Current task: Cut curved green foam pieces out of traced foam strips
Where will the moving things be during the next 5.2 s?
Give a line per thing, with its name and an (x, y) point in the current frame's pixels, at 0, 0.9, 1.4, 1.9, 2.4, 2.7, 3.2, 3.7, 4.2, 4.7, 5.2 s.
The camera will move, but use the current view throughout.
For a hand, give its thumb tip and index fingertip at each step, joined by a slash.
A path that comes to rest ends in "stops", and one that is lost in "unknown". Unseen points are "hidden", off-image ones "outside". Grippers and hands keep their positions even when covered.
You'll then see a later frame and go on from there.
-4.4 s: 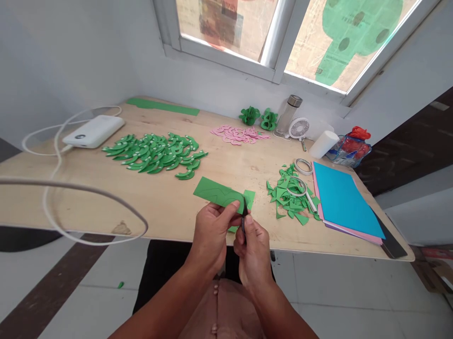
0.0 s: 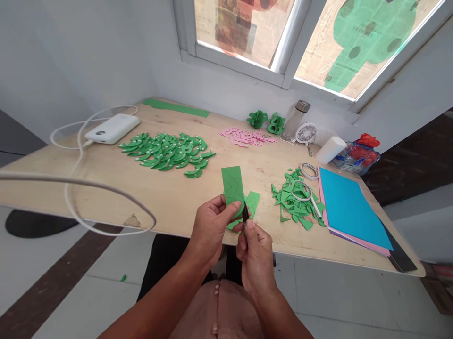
traced green foam strip: (234, 192) (238, 195) (238, 196) (238, 198) (238, 199) (238, 199) (237, 200) (236, 201) (236, 201) (235, 202) (229, 200)
small black-bladed thread snips: (246, 217) (246, 217) (245, 219) (244, 220) (244, 220) (244, 220) (244, 221) (242, 221) (241, 221) (242, 220) (252, 224)
left hand: (246, 202)/(244, 204) (246, 205)/(242, 211) (245, 205)/(240, 211) (244, 207)/(238, 213) (243, 207)/(235, 214) (243, 207)/(236, 213) (241, 209)/(234, 216) (238, 209)/(229, 217) (237, 209)/(229, 218) (236, 209)/(230, 217) (233, 206)/(231, 208)
right hand: (250, 219)/(236, 232) (251, 220)/(236, 237) (249, 222)/(235, 238) (249, 223)/(235, 238) (249, 223)/(235, 237) (248, 224)/(236, 237) (248, 223)/(234, 239) (246, 225)/(235, 238) (244, 224)/(234, 238) (244, 225)/(234, 237) (256, 226)/(240, 236)

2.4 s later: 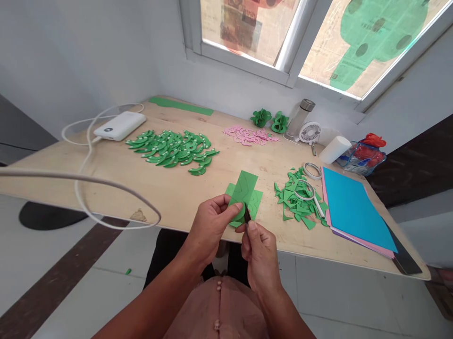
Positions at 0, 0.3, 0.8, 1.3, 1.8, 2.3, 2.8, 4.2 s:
traced green foam strip: (242, 196) (242, 196) (241, 197) (240, 198) (240, 198) (238, 199) (232, 197) (226, 198)
small black-bladed thread snips: (247, 218) (247, 218) (247, 218) (245, 218) (244, 218) (245, 217) (255, 221) (252, 228)
left hand: (247, 204)/(238, 211) (246, 204)/(240, 210) (245, 206)/(238, 213) (242, 206)/(233, 214) (241, 206)/(232, 215) (240, 206)/(233, 214) (237, 203)/(234, 205) (234, 204)/(229, 207)

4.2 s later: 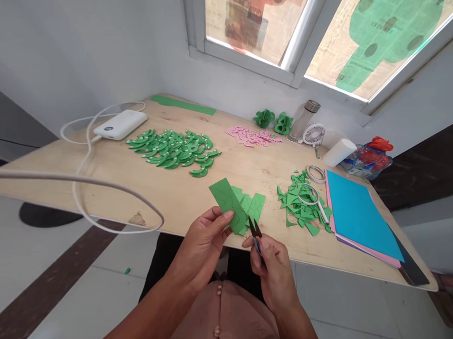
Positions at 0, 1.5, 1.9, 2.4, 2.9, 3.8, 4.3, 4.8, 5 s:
traced green foam strip: (229, 205) (234, 227) (231, 224) (231, 223) (232, 225) (231, 226) (231, 221) (242, 203) (245, 198)
small black-bladed thread snips: (256, 236) (248, 224) (246, 223) (245, 221) (245, 223) hidden hidden (251, 228) (255, 227)
left hand: (238, 212)/(233, 215) (248, 234)/(248, 238) (246, 228)/(246, 241) (246, 227)/(240, 242) (244, 232)/(237, 242) (234, 228)/(229, 234) (234, 222)/(228, 229) (246, 205)/(241, 211) (251, 200)/(245, 204)
right hand: (261, 237)/(244, 250) (250, 231)/(245, 252) (249, 231)/(244, 253) (252, 233)/(244, 253) (249, 233)/(249, 258) (244, 238)/(236, 253) (244, 235)/(239, 258) (253, 219)/(242, 233) (255, 213)/(247, 230)

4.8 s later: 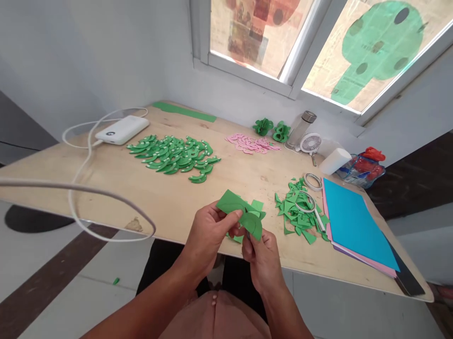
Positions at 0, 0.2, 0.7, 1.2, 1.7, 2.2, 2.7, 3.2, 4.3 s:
traced green foam strip: (241, 210) (244, 205) (247, 200) (247, 202) (247, 202) (247, 202) (248, 204) (248, 205) (244, 210)
small black-bladed thread snips: (249, 235) (253, 234) (253, 228) (253, 230) (253, 231) (252, 230) (251, 231) (251, 230) (249, 215)
left hand: (245, 212)/(240, 218) (249, 207)/(244, 211) (254, 203)/(247, 209) (254, 204)/(248, 212) (253, 204)/(249, 212) (253, 205)/(248, 212) (251, 206)/(247, 215) (252, 207)/(246, 215) (248, 201)/(246, 206)
right hand: (251, 226)/(240, 240) (253, 221)/(245, 237) (250, 218)/(246, 229) (252, 217)/(244, 229) (251, 218)/(244, 228) (249, 218)/(245, 231) (248, 219)/(243, 228) (247, 220)/(243, 231) (245, 222)/(249, 244)

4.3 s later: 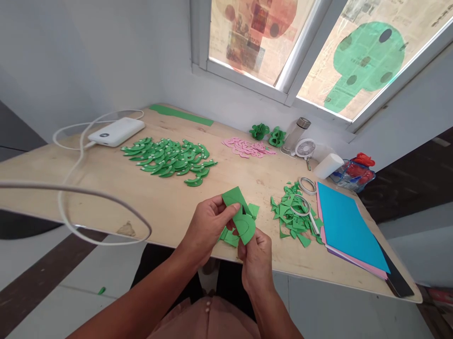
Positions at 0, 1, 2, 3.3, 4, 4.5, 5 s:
traced green foam strip: (240, 213) (237, 217) (233, 216) (235, 219) (236, 224) stops
left hand: (244, 205)/(242, 209) (243, 209)/(238, 214) (243, 209)/(234, 212) stops

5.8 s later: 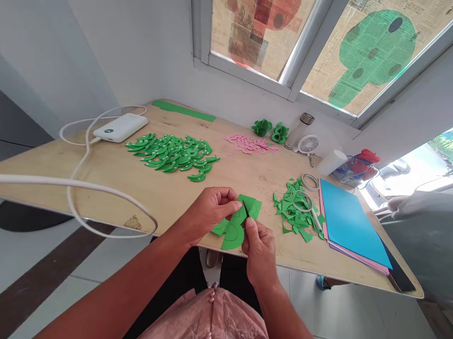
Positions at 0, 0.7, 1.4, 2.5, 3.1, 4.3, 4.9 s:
small black-bladed thread snips: (248, 216) (246, 218) (245, 220) (248, 221) (245, 219) (256, 219) (270, 215)
right hand: (249, 218)/(250, 244) (249, 221)/(237, 236) (248, 223)/(237, 238) (249, 223)/(249, 247) (246, 221)/(243, 243) (253, 224)/(247, 231) (258, 216)/(262, 225)

